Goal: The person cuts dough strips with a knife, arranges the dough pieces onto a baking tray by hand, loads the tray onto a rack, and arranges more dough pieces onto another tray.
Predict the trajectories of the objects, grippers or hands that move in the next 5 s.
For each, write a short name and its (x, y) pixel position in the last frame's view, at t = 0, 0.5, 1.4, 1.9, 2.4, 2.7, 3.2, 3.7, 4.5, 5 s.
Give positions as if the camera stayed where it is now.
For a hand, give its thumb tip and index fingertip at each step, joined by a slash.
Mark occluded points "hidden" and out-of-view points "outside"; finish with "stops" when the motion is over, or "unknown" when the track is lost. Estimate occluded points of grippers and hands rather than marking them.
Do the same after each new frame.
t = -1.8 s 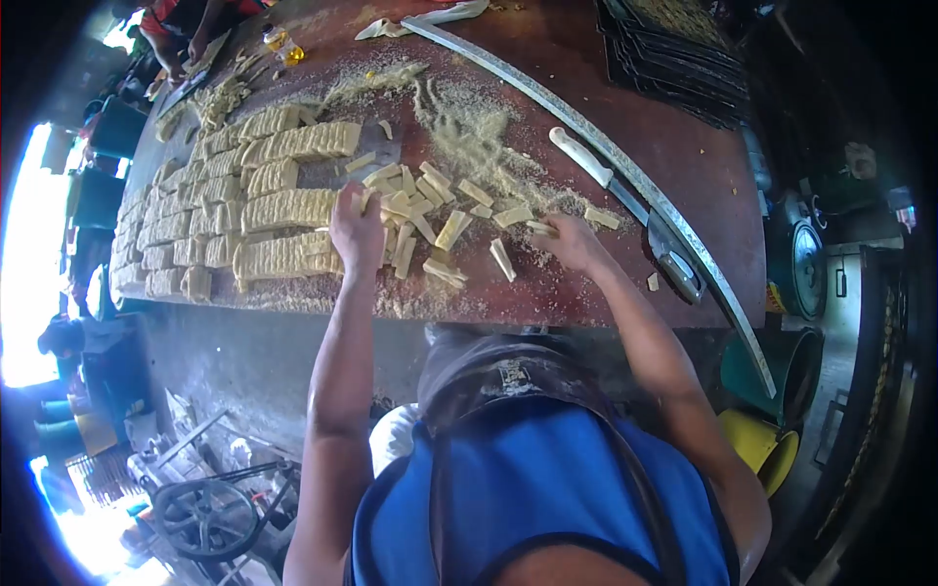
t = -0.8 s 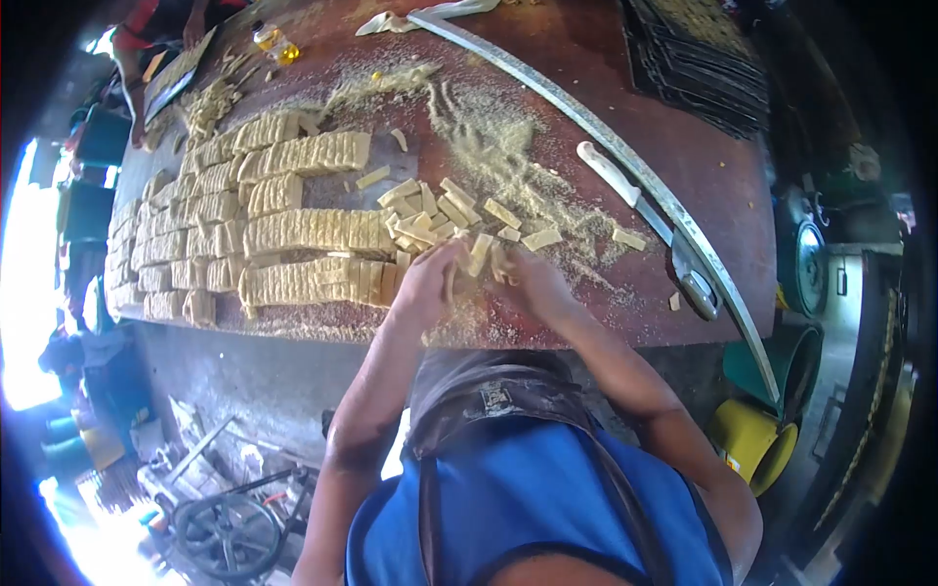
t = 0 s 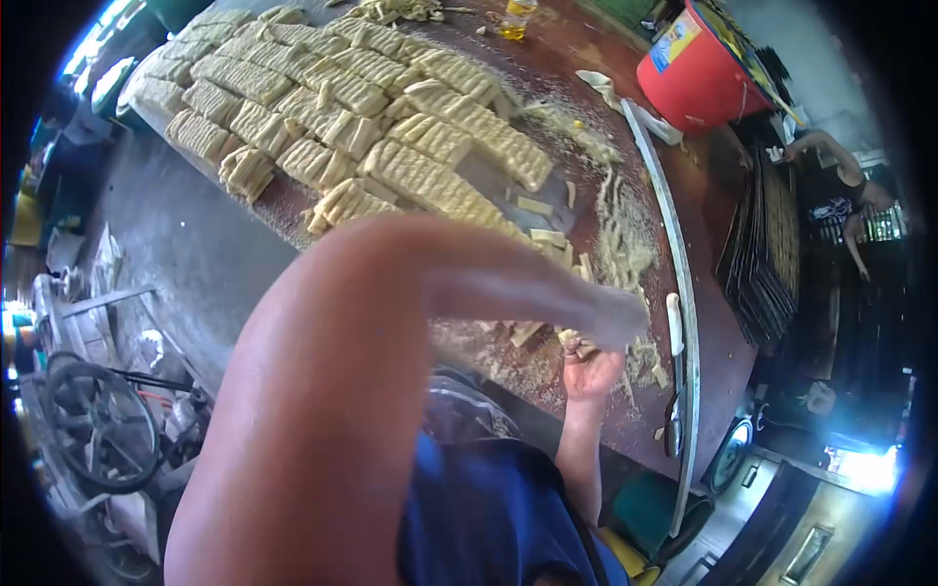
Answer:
long metal bar: (682, 271) (682, 271) (682, 271) (682, 271) (682, 271) (682, 271) (682, 271) (682, 271) (695, 335) (721, 340)
left hand: (592, 341)/(591, 332) (589, 286)/(627, 283) (470, 303)/(478, 292) (563, 328)/(566, 313) (428, 250)/(434, 235) (453, 241)/(460, 234) (552, 304)/(555, 296) (576, 360)/(577, 351) (621, 353)/(625, 347) (667, 424)/(673, 416)
right hand: (618, 330)/(606, 313) (612, 283)/(602, 257) (640, 260)/(637, 251) (592, 328)/(593, 323) (578, 298)/(580, 303) (584, 200)/(591, 182) (764, 301)/(757, 297) (766, 248)/(758, 247) (694, 440)/(701, 419) (720, 418)/(725, 408)

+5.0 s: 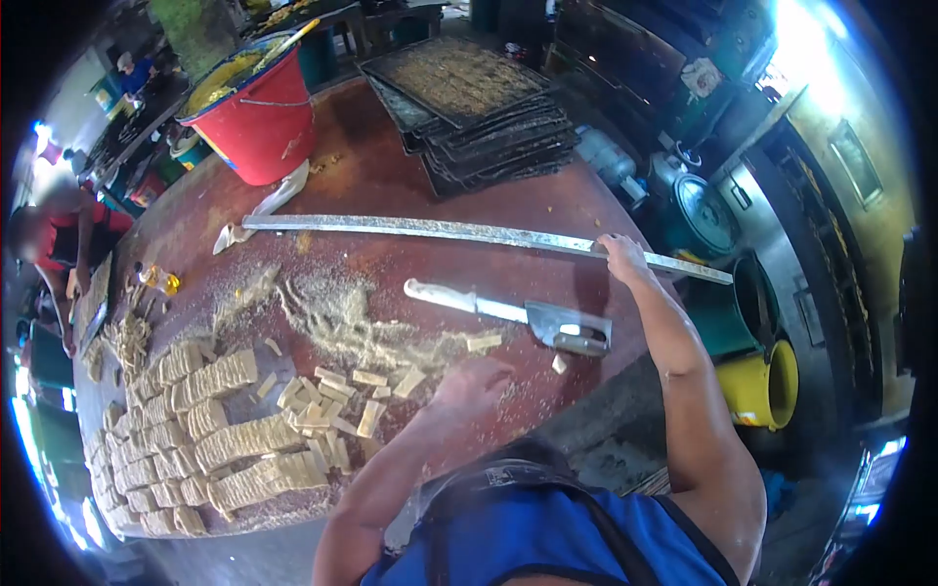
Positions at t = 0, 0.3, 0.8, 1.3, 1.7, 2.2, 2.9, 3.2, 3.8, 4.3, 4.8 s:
white-handled knife: (473, 303) (472, 308) (470, 267) stops
metal dough scraper: (569, 330) (574, 329) (563, 258) stops
crumb-covered black baking tray: (457, 78) (457, 78) (454, 83) (461, 84) (465, 99) (496, 83) (528, 82) (496, 95) (491, 123) stops
stack of metal baking trays: (472, 120) (472, 120) (472, 120) (473, 121) (474, 143) (487, 145) (473, 165) (478, 201) (482, 262) (496, 391) (555, 377)
left hand: (508, 389)/(511, 372) (564, 356)/(545, 307) (491, 219)/(479, 213) (418, 123)/(411, 127) (422, 156)/(409, 159) (432, 163)/(434, 161) (464, 214)/(467, 214) (451, 237)/(452, 236) (448, 342)/(422, 320) (398, 492)/(400, 443) (463, 372)/(454, 338)
right hand: (610, 259)/(602, 247) (527, 154)/(527, 134) (531, 92)/(545, 79) (536, 98)/(555, 84) (555, 120)/(557, 119) (599, 76)/(593, 73) (615, 90)/(609, 88) (579, 107)/(577, 116) (593, 247)/(582, 237) (598, 451)/(597, 427) (557, 473)/(565, 461)

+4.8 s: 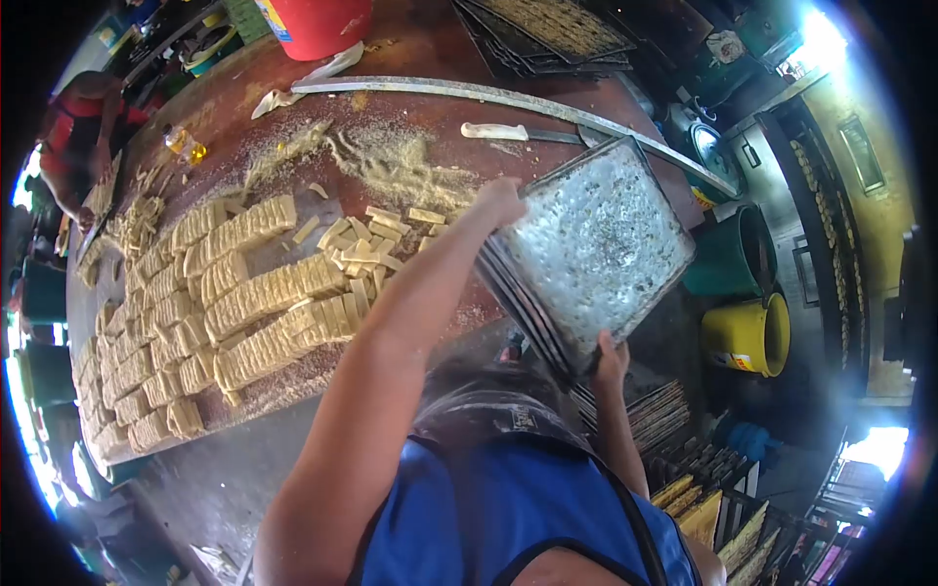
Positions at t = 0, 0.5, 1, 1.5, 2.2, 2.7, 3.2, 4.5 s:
stack of metal baking trays: (594, 249) (579, 250) (564, 231) stops
dough piece: hidden hidden hidden (391, 201) (481, 106) (476, 158) stops
dough piece: hidden hidden hidden (411, 259) (421, 237) (496, 160) stops
dough piece: hidden hidden hidden hidden hidden hidden (384, 220) (505, 162)
dough piece: hidden hidden hidden hidden hidden hidden (432, 271) (519, 160)
left hand: (526, 210)/(517, 183) (435, 231)/(431, 198) (403, 238)/(402, 222) (415, 200)/(397, 190) (479, 90)/(463, 85) (483, 180)/(476, 158) (398, 216)/(392, 202) (396, 213)/(383, 195)
right hand: (604, 332)/(607, 324) (577, 320)/(573, 318) (552, 304)/(542, 317) (418, 256)/(421, 247) (430, 258)/(423, 254) (498, 157)/(500, 151) (451, 270)/(442, 259) (473, 197)/(471, 193)

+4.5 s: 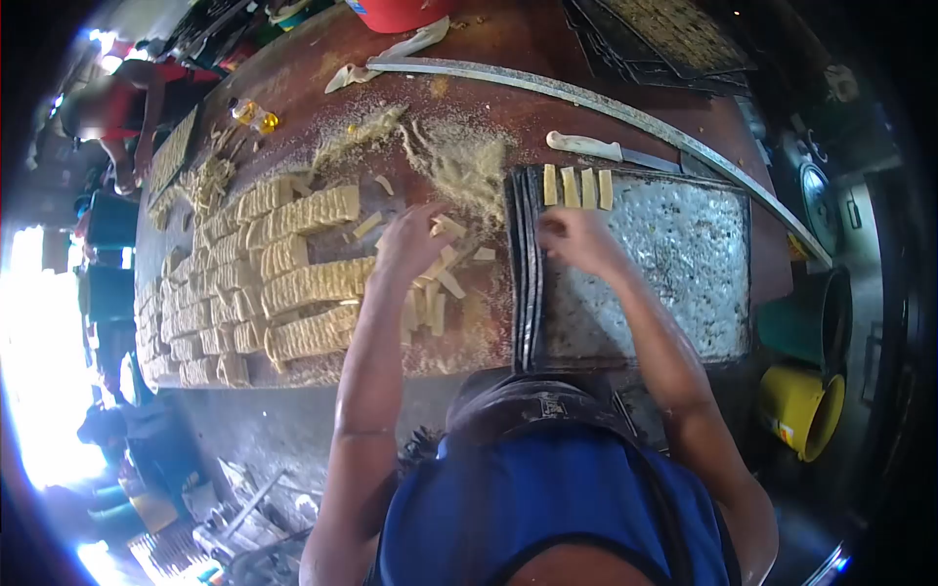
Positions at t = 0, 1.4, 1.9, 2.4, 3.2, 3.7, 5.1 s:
left hand: (453, 236)/(444, 210) (629, 198)/(627, 174) (613, 159)/(604, 157) (173, 558)/outside unknown
right hand: (539, 234)/(539, 225) (649, 189)/(654, 184) (656, 191)/(657, 184) (636, 194)/(649, 188) (648, 190)/(661, 180) (653, 194)/(660, 191) (581, 236)/(576, 226)

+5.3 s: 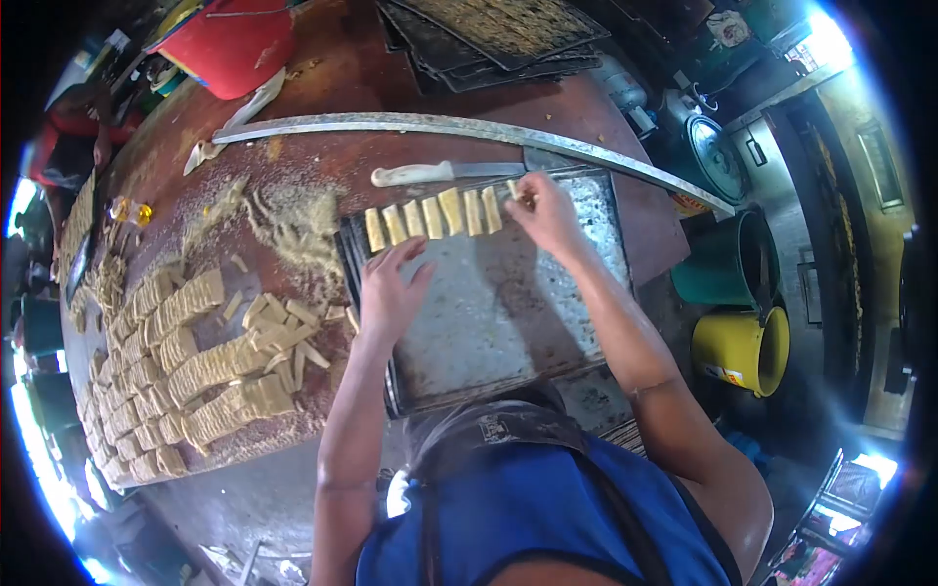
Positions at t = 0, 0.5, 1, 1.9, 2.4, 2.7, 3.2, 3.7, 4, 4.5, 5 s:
left hand: (429, 266)/(421, 239) (516, 236)/(512, 205) (520, 182)/(510, 167) (370, 155)/(354, 140) (529, 219)/(531, 189) (543, 229)/(532, 190) (500, 248)/(501, 216) (282, 384)/(270, 369) (238, 364)/(222, 343) (247, 377)/(228, 341) (231, 363)/(210, 338)
right hand: (512, 205)/(520, 193) (544, 204)/(546, 173) (547, 205)/(549, 183) (538, 194)/(540, 180) (563, 206)/(565, 196) (553, 194)/(553, 178) (548, 194)/(556, 179) (402, 255)/(403, 243) (252, 331)/(255, 317) (250, 354)/(249, 330) (269, 361)/(260, 332)

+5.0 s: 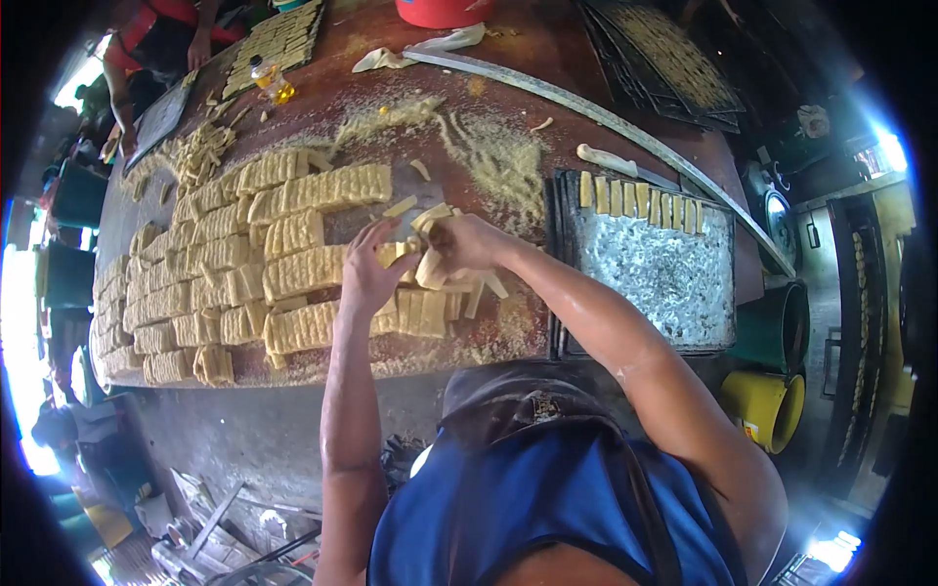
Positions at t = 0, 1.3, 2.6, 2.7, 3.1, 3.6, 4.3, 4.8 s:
bunch of dough slices: (432, 246) (713, 250) (729, 226) (725, 216) (727, 220) (733, 224) (746, 253) (592, 246)
left hand: (412, 257)/(393, 222) (703, 235)/(697, 235) (709, 207)/(707, 195) (717, 205)/(711, 200) (708, 205)/(708, 198) (730, 219)/(720, 210) (700, 198)/(699, 187) (573, 233)/(568, 217)
right hand: (443, 272)/(437, 241) (720, 247)/(710, 234) (726, 227)/(728, 217) (723, 220)/(727, 212) (729, 223)/(732, 214) (733, 227)/(736, 213) (749, 249)/(746, 239) (592, 239)/(596, 231)

